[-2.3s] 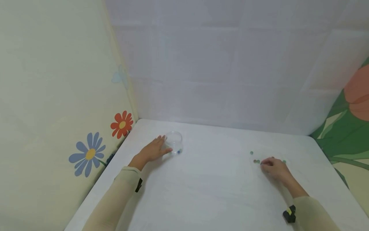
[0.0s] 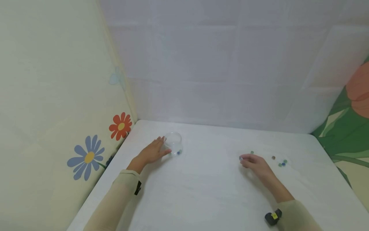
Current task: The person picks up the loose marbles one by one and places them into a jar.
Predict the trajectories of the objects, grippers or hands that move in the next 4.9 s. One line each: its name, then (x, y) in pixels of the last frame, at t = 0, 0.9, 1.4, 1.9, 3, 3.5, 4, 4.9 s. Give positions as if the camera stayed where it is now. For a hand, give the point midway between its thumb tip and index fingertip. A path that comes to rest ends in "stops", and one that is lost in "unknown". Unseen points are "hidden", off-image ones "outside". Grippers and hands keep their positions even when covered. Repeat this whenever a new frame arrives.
blue glass marble: (241, 158) (221, 152) (213, 148) (204, 145) (181, 138) (176, 137) hidden hidden
right hand: (235, 159) (215, 152) (207, 149) (198, 146) (173, 138) (170, 139) (168, 139) (178, 142)

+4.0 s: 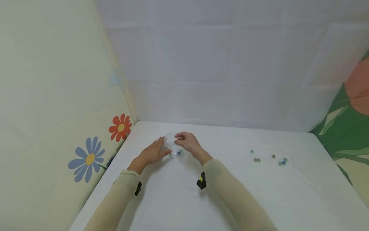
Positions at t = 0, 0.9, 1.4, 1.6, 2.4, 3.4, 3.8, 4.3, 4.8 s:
right hand: (168, 140) (178, 142) (194, 146) (202, 149) (231, 160) (254, 160) (253, 160) (254, 162) (256, 163)

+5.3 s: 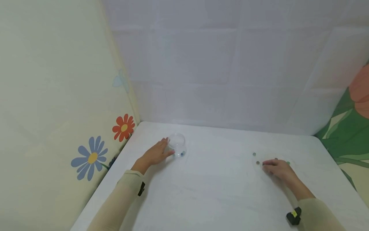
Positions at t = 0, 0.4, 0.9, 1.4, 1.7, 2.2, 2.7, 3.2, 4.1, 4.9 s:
green glass marble: (264, 164) (261, 162) (258, 159) (255, 157) (252, 156) (246, 153) (238, 148) (229, 147) (214, 144) (195, 141)
right hand: (259, 165) (257, 163) (253, 160) (249, 158) (245, 157) (239, 153) (231, 149) (223, 148) (208, 145) (189, 142)

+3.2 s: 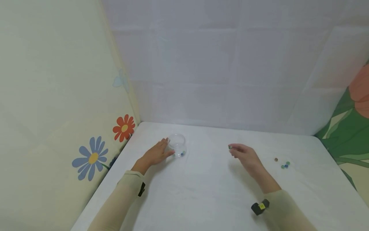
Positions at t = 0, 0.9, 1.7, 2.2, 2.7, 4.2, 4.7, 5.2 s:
green glass marble: (229, 147) (214, 144) (196, 141) (184, 139) (179, 138) (177, 145) stops
right hand: (223, 148) (208, 145) (189, 142) (176, 140) (172, 139) (181, 143) (198, 151) (217, 156)

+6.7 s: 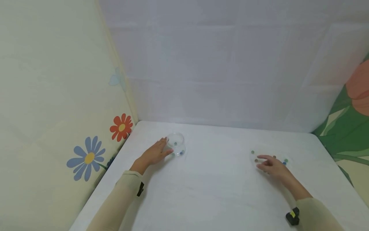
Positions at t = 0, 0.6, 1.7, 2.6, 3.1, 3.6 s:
brownish glass marble: (256, 160) (256, 160) (258, 162) (258, 164) (253, 163) (247, 160)
right hand: (252, 161) (251, 160) (252, 162) (253, 164) (247, 163) (239, 161)

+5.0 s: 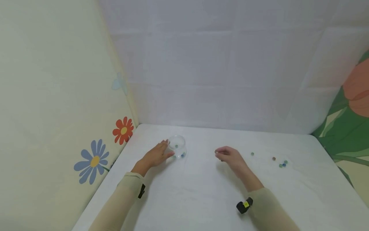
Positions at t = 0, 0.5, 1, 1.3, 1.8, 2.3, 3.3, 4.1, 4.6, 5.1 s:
brownish glass marble: (216, 152) (206, 148) (193, 143) (186, 141) (180, 140) hidden hidden (179, 157) stops
right hand: (210, 153) (198, 149) (185, 145) (179, 143) (173, 141) (172, 141) (178, 143) (203, 144) (222, 146) (240, 150)

